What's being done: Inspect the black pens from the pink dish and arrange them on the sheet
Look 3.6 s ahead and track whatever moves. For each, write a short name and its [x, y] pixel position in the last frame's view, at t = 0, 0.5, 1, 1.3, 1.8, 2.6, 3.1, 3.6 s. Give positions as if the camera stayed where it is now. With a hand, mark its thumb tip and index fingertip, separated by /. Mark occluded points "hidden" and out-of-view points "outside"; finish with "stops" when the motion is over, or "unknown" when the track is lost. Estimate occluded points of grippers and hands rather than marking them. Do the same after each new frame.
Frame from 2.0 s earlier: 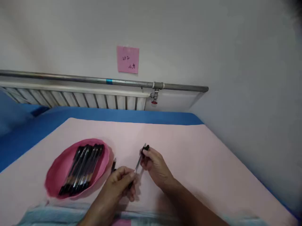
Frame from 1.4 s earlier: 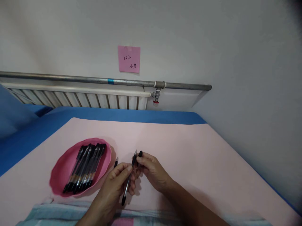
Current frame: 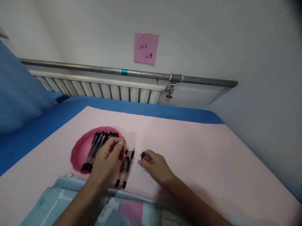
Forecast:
black and clear pen cap: [143, 156] [142, 165] [140, 167] [141, 167] [141, 164] [136, 167] [134, 167] [132, 168]
left hand: [124, 141]/[125, 147] [127, 145]/[128, 149] [129, 147]/[130, 150] stops
right hand: [140, 161]/[142, 161] [140, 163]/[138, 159] [138, 169]/[138, 167] [140, 170]/[142, 169] [144, 165]/[143, 169] [138, 165]/[134, 163] [138, 166]/[133, 162] [135, 166]/[131, 163]

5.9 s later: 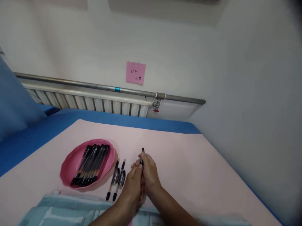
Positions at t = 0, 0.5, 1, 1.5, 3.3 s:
black gel pen: [142, 169] [154, 182] [147, 176] [149, 182] [122, 182]
black and clear pen cap: [143, 156] [180, 160] [163, 167] [157, 165] [130, 167]
left hand: [144, 162]/[145, 164] [157, 166]/[160, 169] [150, 166]/[154, 172] [153, 168]/[153, 181] unknown
right hand: [142, 153]/[139, 157] [178, 156]/[176, 158] [161, 169]/[163, 167] [153, 166]/[154, 172] [127, 170]/[128, 172]

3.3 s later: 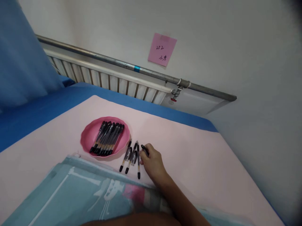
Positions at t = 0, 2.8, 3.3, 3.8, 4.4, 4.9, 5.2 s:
black and clear pen cap: [145, 149] [141, 157] stops
black gel pen: hidden hidden hidden hidden hidden [147, 158] [168, 173]
black and clear pen cap: hidden hidden hidden hidden hidden [155, 136] [174, 151]
right hand: [142, 151]/[143, 153] [143, 160]/[142, 161] [145, 162]/[141, 158] unknown

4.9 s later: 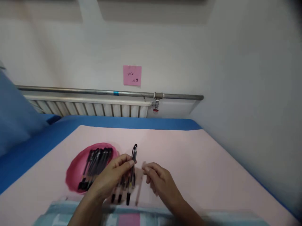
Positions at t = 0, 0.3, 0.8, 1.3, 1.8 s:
black gel pen: [131, 176] [153, 186] [158, 181] [153, 183] [150, 181]
black and clear pen cap: [135, 153] [156, 162] [160, 163] [171, 154] [156, 161]
left hand: [134, 161]/[132, 168] [158, 169]/[158, 177] [160, 174]/[161, 171] [157, 171]/[159, 174] [155, 169]/[153, 175]
right hand: [147, 167]/[143, 172] [156, 160]/[149, 165] [161, 159]/[156, 163] [168, 154]/[165, 156] [152, 166]/[155, 171]

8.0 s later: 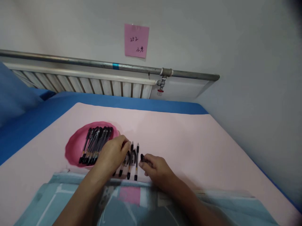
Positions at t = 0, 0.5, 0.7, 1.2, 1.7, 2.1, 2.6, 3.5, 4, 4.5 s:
black gel pen: hidden hidden hidden hidden hidden hidden hidden hidden [140, 159] [156, 164]
black and clear pen cap: hidden hidden hidden hidden hidden hidden hidden hidden [149, 140] [160, 146]
left hand: [129, 141]/[129, 146] [132, 144]/[130, 149] [132, 144]/[130, 150] [132, 145]/[130, 150] [132, 144]/[129, 150] [131, 144]/[130, 149] [101, 129]/[101, 134] unknown
right hand: [141, 162]/[146, 168] [145, 160]/[146, 156] [145, 160]/[145, 156] [148, 159]/[146, 158] [147, 156]/[144, 156] [146, 157]/[143, 157] [146, 155]/[142, 153] [148, 155]/[146, 157] [159, 144]/[148, 146] [164, 143]/[155, 146]

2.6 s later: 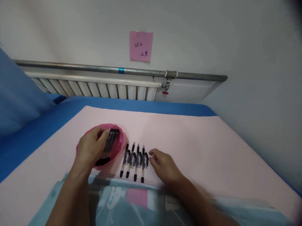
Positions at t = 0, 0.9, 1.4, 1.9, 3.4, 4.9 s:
black gel pen: hidden hidden [146, 161] [162, 166] [155, 165] [150, 166]
black and clear pen cap: hidden hidden [155, 142] [165, 148] [170, 145] [153, 148]
right hand: [152, 157]/[148, 155] [154, 157]/[152, 160] [164, 146]/[154, 149] [170, 145]/[160, 148] [166, 148]/[167, 147] [152, 152]/[152, 154]

